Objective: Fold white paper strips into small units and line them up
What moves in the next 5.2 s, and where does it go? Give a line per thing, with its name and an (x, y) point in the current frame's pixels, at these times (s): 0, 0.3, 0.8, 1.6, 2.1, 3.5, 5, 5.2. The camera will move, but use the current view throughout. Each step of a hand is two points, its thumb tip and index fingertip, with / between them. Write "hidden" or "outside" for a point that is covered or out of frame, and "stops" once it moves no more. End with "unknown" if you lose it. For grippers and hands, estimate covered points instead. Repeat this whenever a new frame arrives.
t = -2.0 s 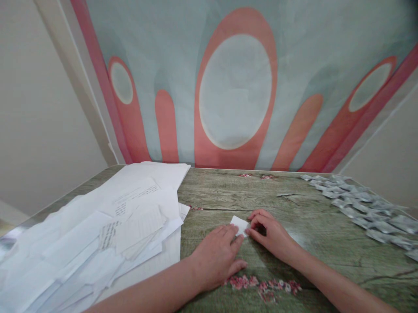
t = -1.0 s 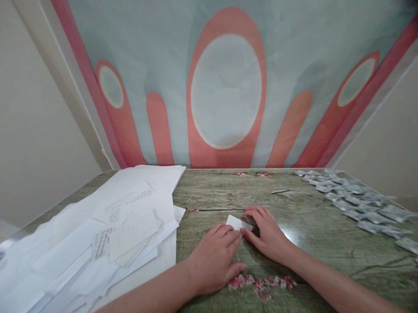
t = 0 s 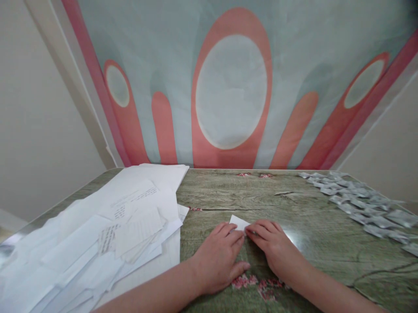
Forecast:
left hand: (252, 269)/(248, 239) (250, 267)/(247, 240) (234, 245)/(232, 244) (233, 239)/(234, 239) (234, 243)/(235, 243) (237, 234)/(236, 237) (237, 236)/(237, 229) (237, 236)/(238, 230)
right hand: (257, 242)/(244, 236) (255, 242)/(244, 236) (254, 242)/(244, 237) (254, 246)/(240, 238) (257, 247)/(238, 238) (275, 255)/(241, 234) (273, 260)/(240, 242) (271, 259)/(239, 241)

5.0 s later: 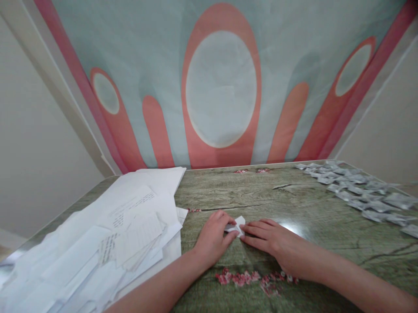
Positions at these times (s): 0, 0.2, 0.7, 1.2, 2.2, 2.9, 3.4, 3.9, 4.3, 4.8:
left hand: (237, 234)/(237, 228) (237, 234)/(237, 228) (237, 237)/(238, 228) (240, 250)/(239, 235) (241, 255)/(239, 233) (231, 248)/(229, 230) (250, 265)/(244, 238) (255, 274)/(248, 242) stops
right hand: (274, 255)/(240, 240) (272, 254)/(239, 239) (266, 256)/(238, 239) (267, 257)/(238, 239) (270, 258)/(239, 239) (266, 257)/(239, 239) (257, 242)/(241, 238) (250, 233)/(252, 238) (248, 233)/(250, 236) (249, 232)/(248, 233)

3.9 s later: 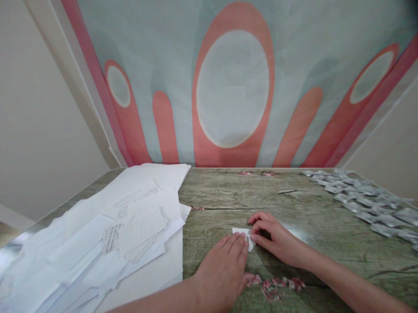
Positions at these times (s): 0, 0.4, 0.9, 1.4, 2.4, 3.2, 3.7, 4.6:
left hand: (257, 277)/(250, 244) (257, 276)/(251, 245) (256, 276)/(253, 246) (256, 274)/(253, 247) (263, 283)/(255, 246) (242, 247)/(248, 242) (246, 251)/(252, 243) (249, 260)/(255, 242)
right hand: (253, 236)/(255, 240) (251, 235)/(253, 239) (252, 234)/(251, 235) (254, 235)/(252, 218) (254, 236)/(253, 230) (255, 237)/(254, 231) (255, 237)/(250, 229) (254, 238)/(251, 237)

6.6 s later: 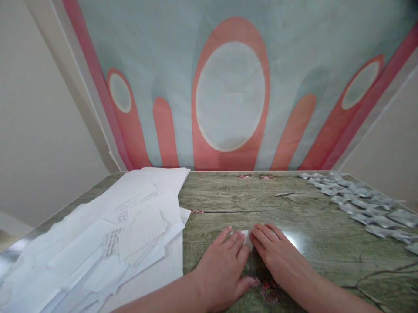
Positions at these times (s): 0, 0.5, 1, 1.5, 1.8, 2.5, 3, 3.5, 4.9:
small folded white paper: (247, 237) (246, 238) (246, 239) (248, 246) (249, 247) (246, 245) (244, 240) stops
left hand: (262, 284)/(252, 248) (260, 282)/(243, 246) (255, 274)/(242, 245) (238, 247)/(240, 238) (240, 248)/(241, 237) (237, 237)/(235, 240) (234, 245)/(240, 243) (240, 250)/(239, 249) (236, 240)/(233, 240)
right hand: (259, 251)/(250, 237) (266, 249)/(255, 239) (256, 238)/(251, 232) (258, 247)/(258, 244) (257, 249)/(256, 245) (251, 240)/(252, 248) (254, 242)/(251, 246) (253, 244)/(250, 250) (253, 240)/(256, 244)

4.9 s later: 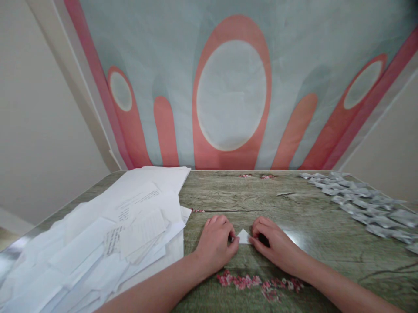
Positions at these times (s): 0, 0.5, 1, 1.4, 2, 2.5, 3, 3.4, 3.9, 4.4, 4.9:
left hand: (237, 239)/(234, 239) (239, 242)/(242, 238) (242, 253)/(246, 244) (242, 252)/(245, 245) (237, 250)/(233, 249) (234, 243)/(234, 238) (236, 244)/(237, 238) (238, 247)/(242, 247) (240, 242)/(240, 245) (241, 245)/(243, 249) (241, 244)/(244, 246)
right hand: (254, 239)/(257, 243) (255, 239)/(253, 240) (256, 244)/(248, 243) (259, 250)/(253, 248) (266, 253)/(262, 251) (264, 244)/(255, 245) (255, 245)/(253, 244) (254, 247)/(253, 249) (262, 241)/(255, 237) (260, 241)/(253, 237) (260, 241)/(256, 243)

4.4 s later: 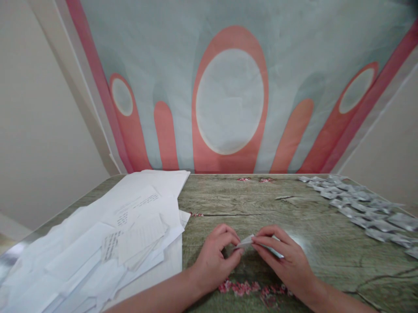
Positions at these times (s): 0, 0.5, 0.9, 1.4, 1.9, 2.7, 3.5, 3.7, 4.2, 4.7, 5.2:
small folded white paper: (245, 243) (246, 242) (244, 239) (245, 230) (246, 231) (245, 231) (246, 233) (245, 234) (246, 238) (247, 238) (245, 242)
left hand: (240, 250)/(242, 254) (240, 249)/(243, 251) (239, 244)/(240, 243) (231, 235)/(234, 230) (233, 233)/(235, 232) (233, 236)/(237, 237) (237, 237)/(238, 238) (237, 237)/(238, 238) (238, 243)/(246, 243) (240, 243)/(247, 242) (239, 246)/(246, 243)
right hand: (259, 246)/(252, 241) (259, 245)/(254, 248) (257, 242)/(255, 246) (257, 237)/(256, 242) (258, 237)/(258, 243) (257, 235)/(254, 236) (258, 236)/(255, 240) (258, 238)/(256, 241) (260, 244)/(255, 245) (259, 244)/(256, 247) (259, 248)/(256, 249)

